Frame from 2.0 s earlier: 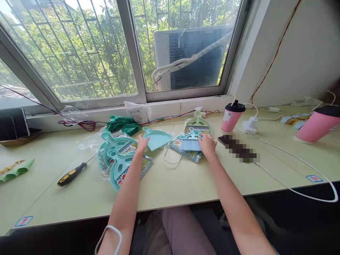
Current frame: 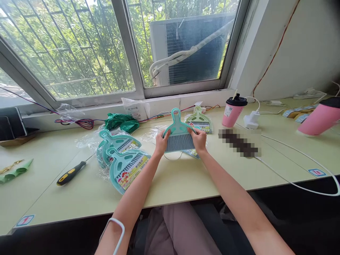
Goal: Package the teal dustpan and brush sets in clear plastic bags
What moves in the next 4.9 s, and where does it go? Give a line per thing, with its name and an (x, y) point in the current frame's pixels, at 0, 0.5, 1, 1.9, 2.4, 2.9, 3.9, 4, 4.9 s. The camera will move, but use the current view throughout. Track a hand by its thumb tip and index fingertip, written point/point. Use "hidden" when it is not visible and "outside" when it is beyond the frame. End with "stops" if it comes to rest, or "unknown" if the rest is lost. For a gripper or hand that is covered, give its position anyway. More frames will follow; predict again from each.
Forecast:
teal dustpan: (178, 136) (179, 135) (182, 136) (184, 133) (182, 133) (179, 134) (156, 129) (155, 128) (166, 130)
teal hand brush: (178, 135) (179, 134) (182, 135) (185, 131) (183, 132) (180, 133) (156, 129) (155, 128) (165, 128)
colorful printed label card: hidden hidden hidden hidden hidden hidden (201, 126) (200, 122) (175, 137)
bagged teal dustpan and brush set: (129, 169) (129, 169) (129, 169) (130, 153) (130, 138) (132, 146) stops
left hand: (171, 130)/(168, 138) (172, 130)/(168, 138) (174, 131)/(173, 138) (139, 168)/(138, 154) (135, 148)/(136, 139) (164, 130)/(170, 131) (151, 133)/(148, 129) (151, 133)/(148, 129) (165, 136)/(160, 129)
right hand: (189, 126)/(188, 133) (189, 126)/(188, 131) (188, 127)/(190, 132) (194, 126)/(191, 128) (194, 124)/(187, 126) (188, 128)/(185, 128) (202, 129)/(205, 123) (200, 127)/(203, 122) (175, 136)/(177, 141)

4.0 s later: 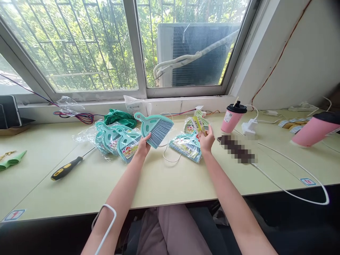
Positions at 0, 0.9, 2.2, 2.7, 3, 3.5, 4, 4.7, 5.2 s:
teal dustpan: (156, 128) (167, 131) (168, 131) (169, 131) (170, 132) stops
teal hand brush: (156, 128) (166, 129) (167, 129) (168, 129) (169, 129) stops
colorful printed label card: (200, 125) (175, 138) (175, 137) (175, 136) (175, 137) (177, 135) (176, 137) stops
left hand: (151, 133)/(148, 129) (166, 137)/(161, 129) (169, 142)/(164, 130) (170, 143)/(166, 132) (169, 144)/(166, 131) (166, 144)/(163, 130) (168, 144)/(166, 130) stops
right hand: (200, 130)/(203, 126) (176, 137)/(177, 142) (177, 136)/(182, 148) (177, 136)/(178, 138) (177, 137)/(179, 136) (179, 135)/(179, 137) (177, 137)/(178, 139) (177, 137)/(178, 138) (181, 136)/(180, 137)

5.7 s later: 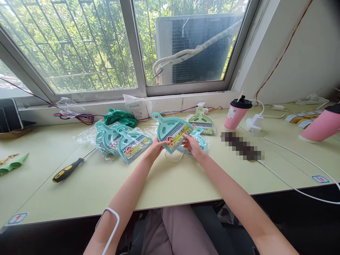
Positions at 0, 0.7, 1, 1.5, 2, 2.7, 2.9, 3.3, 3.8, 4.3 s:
teal dustpan: (173, 131) (173, 132) (179, 129) (190, 123) (185, 123) (180, 131) (179, 134) (171, 143) (172, 138) (172, 130)
teal hand brush: (171, 129) (172, 130) (177, 127) (188, 121) (184, 121) (179, 130) (177, 132) (169, 141) (170, 136) (170, 127)
colorful printed label card: (178, 137) (179, 137) (184, 134) (193, 127) (190, 128) (187, 135) (186, 136) (178, 144) (177, 141) (177, 136)
clear plastic bag: hidden hidden (157, 133) (160, 128) (160, 130) (158, 132) (158, 134) (148, 134) (149, 123) (161, 109)
left hand: (171, 142)/(168, 130) (171, 143)/(168, 131) (162, 133)/(166, 132) (156, 139)/(161, 140) (162, 137)/(160, 147) (156, 137)/(158, 139) (152, 134)/(153, 135) (138, 132)/(140, 133) (140, 131)/(142, 130) (152, 128)/(136, 120)
right hand: (182, 134)/(182, 136) (179, 138)/(182, 138) (185, 134)/(187, 134) (193, 131)/(197, 132) (191, 131)/(194, 132) (188, 135)/(190, 135) (185, 138)/(188, 137) (179, 144)/(181, 144) (178, 141)/(180, 141) (178, 137)/(180, 139)

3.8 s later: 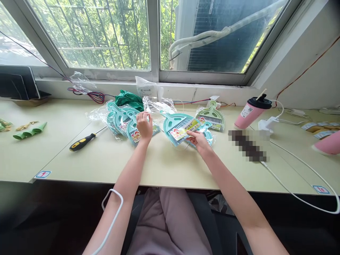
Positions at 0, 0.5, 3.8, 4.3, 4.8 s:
teal dustpan: (180, 127) (182, 119) (166, 148) (166, 140) (179, 121)
teal hand brush: (178, 125) (181, 116) (164, 147) (164, 138) (177, 119)
colorful printed label card: (184, 131) (185, 126) (176, 150) (174, 144) (182, 129)
clear plastic bag: (159, 109) (175, 96) (154, 146) (153, 134) (176, 114)
left hand: (149, 116)/(151, 115) (163, 114)/(149, 104) unknown
right hand: (186, 131)/(187, 131) (187, 127)/(188, 129) (176, 148)/(175, 146) (175, 142)/(174, 141) (184, 129)/(185, 130)

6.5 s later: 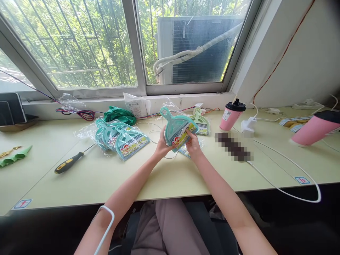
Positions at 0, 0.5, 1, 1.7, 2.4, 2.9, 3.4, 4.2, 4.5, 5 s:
teal dustpan: (178, 130) (179, 131) (180, 132) (192, 127) (181, 128) (171, 137) (170, 137) (176, 135) stops
teal hand brush: (177, 127) (177, 129) (179, 130) (191, 125) (179, 127) (170, 135) (170, 136) (175, 133) stops
colorful printed label card: (183, 135) (184, 137) (185, 139) (195, 133) (186, 134) (179, 140) (179, 141) (182, 139) stops
clear plastic bag: (177, 125) (178, 126) (179, 127) (191, 124) (179, 124) (168, 133) (168, 134) (173, 130) stops
left hand: (178, 146)/(166, 125) (178, 145)/(167, 126) (180, 145)/(169, 128) (182, 146)/(181, 152) (178, 148)/(188, 142) (175, 145)/(185, 139) (173, 139)/(177, 127) (171, 141)/(175, 136) (172, 141)/(173, 139) (172, 138)/(175, 139)
right hand: (186, 130)/(188, 129) (187, 131)/(190, 129) (188, 130)/(192, 129) (200, 129)/(201, 129) (189, 129)/(192, 128) (178, 133)/(180, 131) (177, 133)/(180, 130) (182, 132)/(184, 131) stops

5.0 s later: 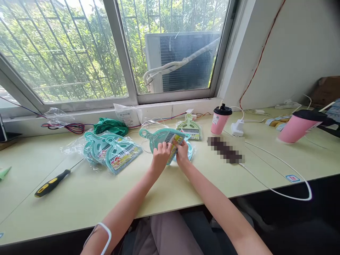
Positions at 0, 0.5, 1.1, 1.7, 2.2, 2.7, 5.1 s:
teal dustpan: (166, 143) (169, 141) (172, 140) (169, 141) (170, 140) (176, 136) (184, 134)
teal hand brush: (165, 141) (168, 139) (170, 138) (168, 139) (169, 138) (174, 134) (183, 132)
colorful printed label card: (174, 146) (175, 146) (177, 146) (176, 146) (178, 143) (180, 142) (187, 140)
clear plastic bag: (164, 139) (167, 137) (169, 135) (167, 136) (168, 135) (174, 131) (184, 130)
left hand: (165, 147)/(167, 147) (162, 148)/(165, 152) (165, 146)/(161, 146) (167, 150)/(168, 151) (169, 153)/(172, 151) (170, 151)/(165, 145) (173, 138)/(182, 143)
right hand: (173, 140)/(175, 138) (175, 139)/(178, 138) (178, 138)/(180, 137) (176, 138)/(179, 138) (178, 137)/(180, 137) (184, 136)/(186, 135) (191, 134)/(193, 135)

